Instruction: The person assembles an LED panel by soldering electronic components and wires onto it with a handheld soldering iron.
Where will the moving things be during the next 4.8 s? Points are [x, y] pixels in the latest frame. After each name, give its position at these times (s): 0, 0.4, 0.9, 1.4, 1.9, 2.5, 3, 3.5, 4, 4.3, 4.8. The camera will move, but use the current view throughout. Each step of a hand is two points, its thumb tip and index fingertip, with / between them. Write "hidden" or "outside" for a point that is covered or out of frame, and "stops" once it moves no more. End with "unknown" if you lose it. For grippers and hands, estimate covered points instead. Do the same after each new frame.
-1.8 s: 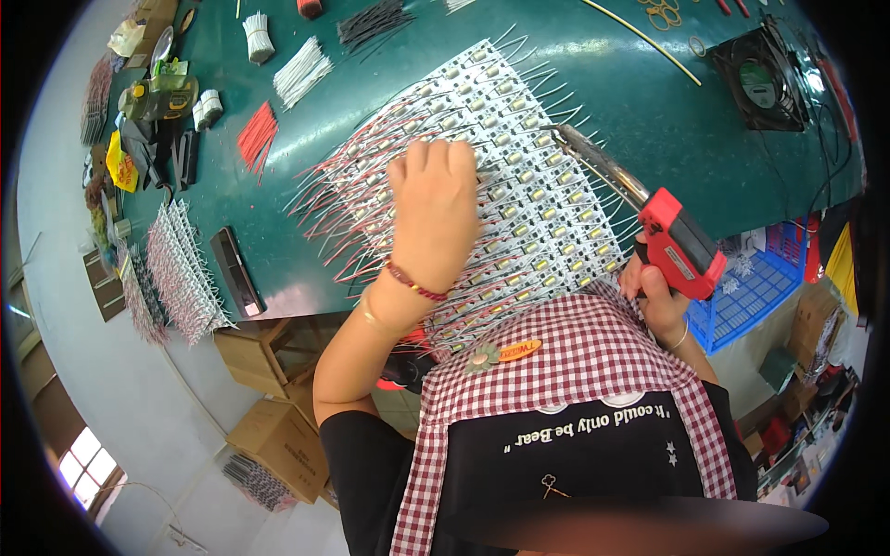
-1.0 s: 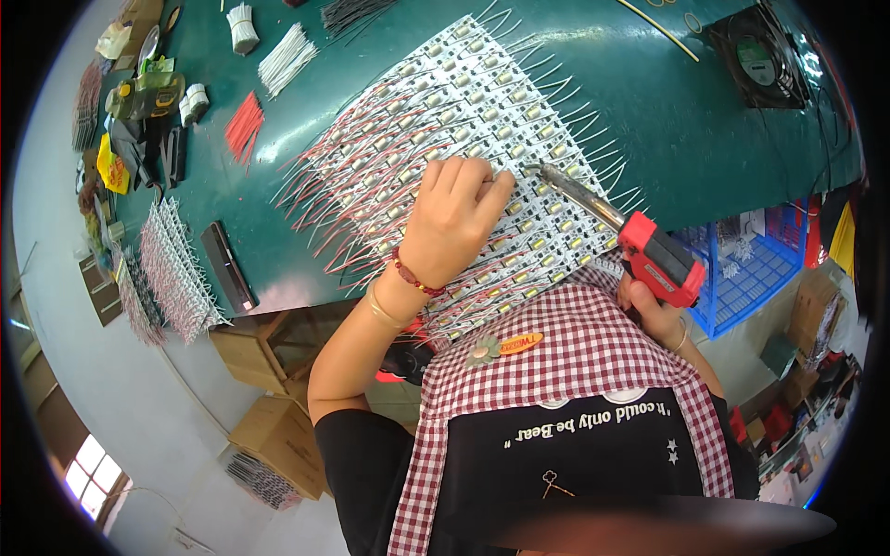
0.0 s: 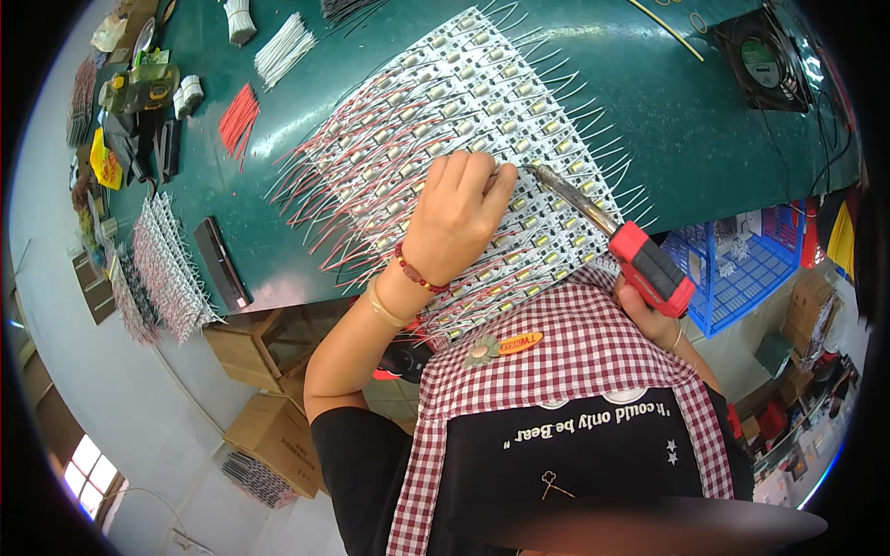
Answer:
red and black soldering gun: [645, 265] [654, 264] [652, 263] [650, 260] [719, 245] [821, 158] [689, 244] [658, 261] stops
right hand: [614, 295]/[615, 282] [618, 296]/[616, 279] [614, 296]/[613, 286] [619, 289]/[616, 287] [692, 271]/[682, 228] [808, 155]/[800, 144] [666, 276]/[660, 231] [623, 293]/[620, 287] stops

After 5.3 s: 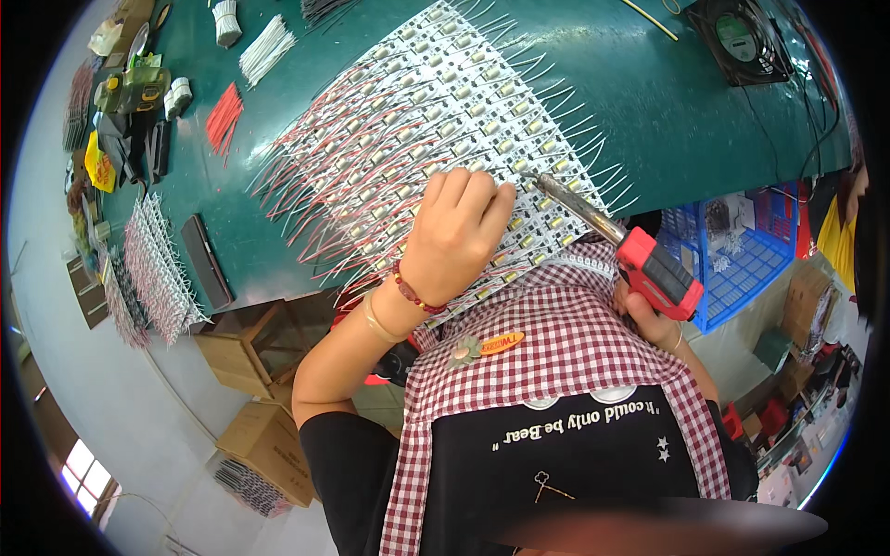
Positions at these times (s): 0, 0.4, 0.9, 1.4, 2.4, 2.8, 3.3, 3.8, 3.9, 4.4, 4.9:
red and black soldering gun: [654, 271] [647, 277] [642, 279] [654, 281] [657, 295] [649, 294] [653, 294] [658, 304] [654, 303] [647, 299] [646, 302]
left hand: [490, 209]/[508, 187] [488, 211]/[509, 189] [493, 210]/[511, 188] [493, 208]/[511, 187] [505, 225]/[522, 204] [502, 225]/[520, 203] [503, 226]/[521, 205] [510, 241]/[531, 219] [508, 239]/[529, 218] [498, 226]/[516, 207] [503, 231]/[521, 210]
right hand: [617, 301]/[615, 293] [613, 307]/[613, 296] [612, 309]/[614, 299] [618, 311]/[617, 303] [619, 327]/[621, 317] [617, 324]/[620, 314] [618, 325]/[619, 316] [622, 329]/[626, 324] [619, 329]/[624, 323] [612, 325]/[615, 317] [614, 327]/[618, 317]

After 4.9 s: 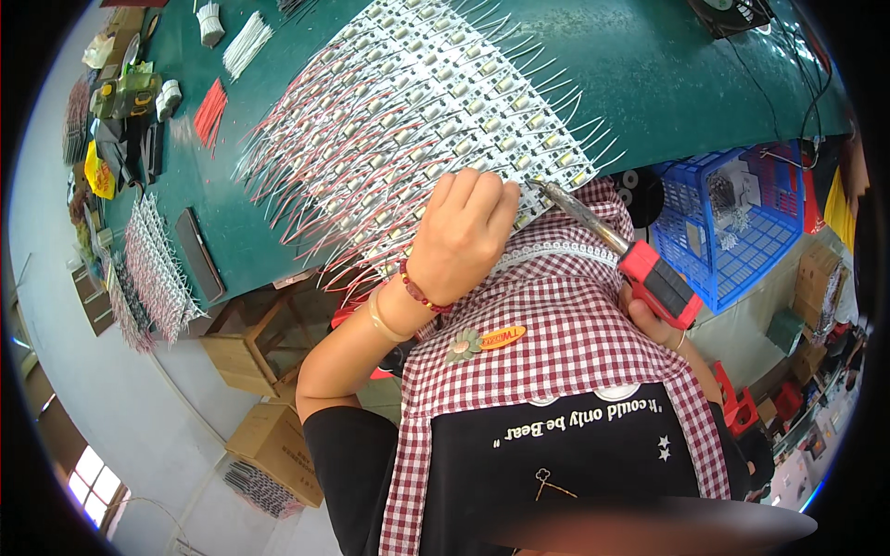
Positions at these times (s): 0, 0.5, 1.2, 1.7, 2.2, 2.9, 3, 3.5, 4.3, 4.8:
red and black soldering gun: [655, 282] [654, 285] [662, 268] [665, 280] [659, 284] [695, 255] [708, 236] [718, 115] [710, 34] [719, 40]
left hand: [497, 208]/[514, 185] [502, 211]/[519, 187] [484, 197]/[504, 177] [503, 213]/[522, 196] [506, 212]/[516, 192] [510, 209]/[526, 192] [508, 209]/[522, 192] [453, 205]/[472, 170] [272, 36]/[270, 35] [269, 39]/[284, 33]
right hand: [622, 310]/[626, 300] [622, 308]/[628, 299] [624, 299]/[625, 296] [631, 306]/[630, 301] [627, 310]/[632, 300] [669, 287]/[652, 238] [688, 267]/[663, 220] [717, 146]/[677, 116] [707, 64]/[661, 40] [707, 65]/[665, 40]

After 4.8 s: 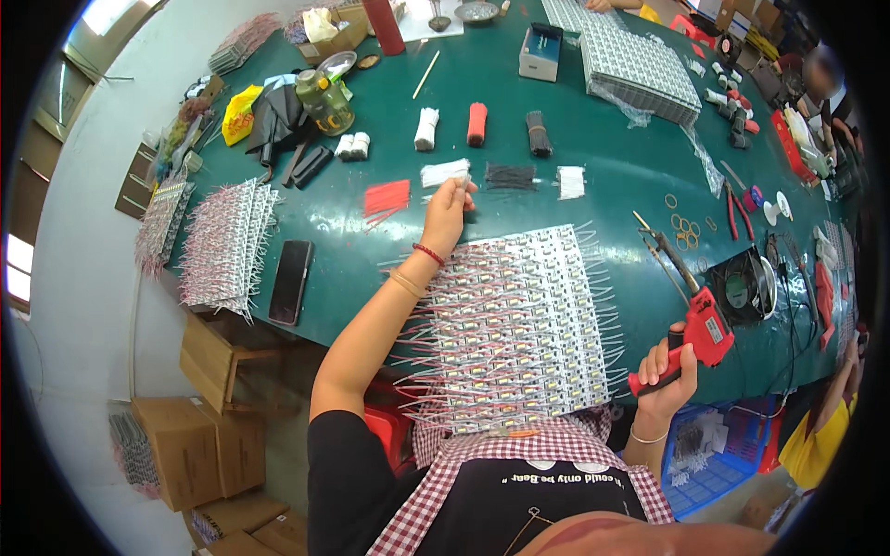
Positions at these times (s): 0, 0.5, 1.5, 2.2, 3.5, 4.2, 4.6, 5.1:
red and black soldering gun: [706, 327] [636, 271] [625, 298] [638, 291] [631, 274] [623, 299] [632, 302] [636, 323]
small bunch of white wires: [460, 192] [575, 306] [584, 331] [592, 331] [530, 237] [535, 243] [536, 244] hidden
left hand: [462, 187]/[472, 190] [570, 307]/[573, 310] [578, 330]/[577, 334] [579, 332]/[578, 335] [511, 250]/[527, 242] [515, 257]/[531, 248] [516, 258]/[532, 250] [523, 275]/[536, 265]
right hand: [693, 341]/[677, 323] [610, 302]/[618, 277] [590, 334]/[602, 318] [611, 323]/[609, 303] [612, 302]/[615, 305] [599, 329]/[607, 321] [605, 333]/[613, 320] [610, 353]/[618, 335]

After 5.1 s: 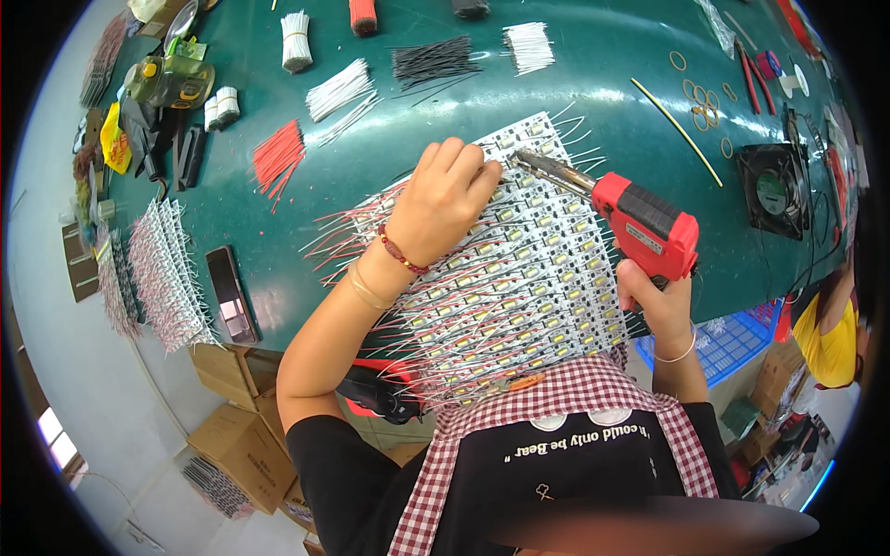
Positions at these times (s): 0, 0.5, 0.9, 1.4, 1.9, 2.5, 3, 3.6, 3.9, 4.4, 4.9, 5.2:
red and black soldering gun: [642, 224] [645, 232] [654, 238] [650, 257] [661, 263] [655, 281] [660, 286] [664, 295] [655, 303] [663, 309] [661, 320] [648, 322]
left hand: [482, 183]/[495, 168] [483, 184]/[495, 169] [485, 187]/[500, 170] [490, 211]/[501, 192] [494, 209]/[508, 191] [504, 228]/[520, 210] [501, 229]/[521, 208] [508, 245]/[527, 226] [508, 247]/[525, 227] [510, 246]/[526, 229] [508, 262]/[534, 242] [507, 262]/[534, 241]
right hand: [615, 267]/[621, 239] [611, 279]/[618, 250] [620, 282]/[627, 249] [620, 299]/[625, 272] [635, 297]/[632, 267] [627, 319]/[629, 305] [632, 315]/[627, 294] [631, 329]/[632, 315] [631, 335]/[628, 309] [630, 339]/[630, 305] [632, 348]/[629, 334] [618, 352]/[615, 346]

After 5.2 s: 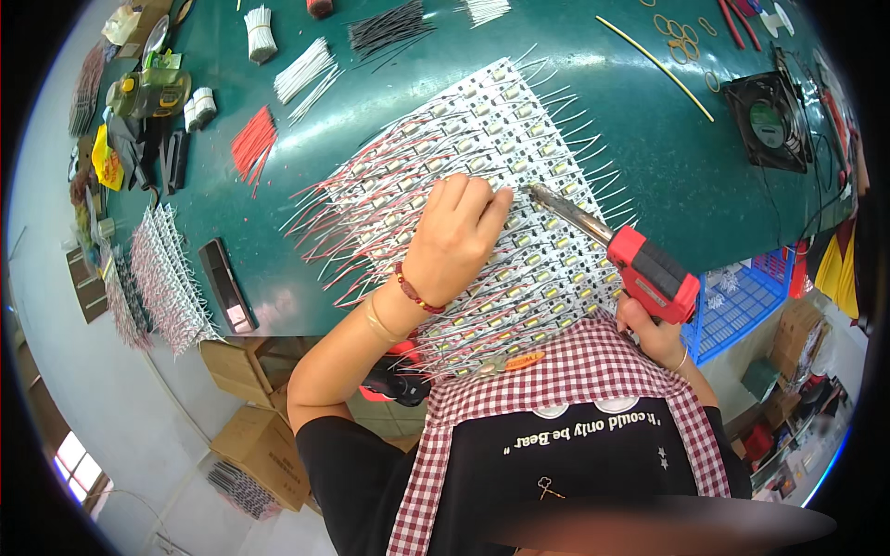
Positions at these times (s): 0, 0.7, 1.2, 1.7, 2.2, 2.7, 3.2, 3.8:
red and black soldering gun: [649, 272] [652, 274] [656, 270] [651, 273] [661, 273] [652, 287] stops
left hand: [483, 216]/[508, 191] [488, 213]/[510, 186] [489, 215]/[510, 190] [491, 214]/[511, 193] [489, 211]/[508, 189] [494, 229]/[516, 206] stops

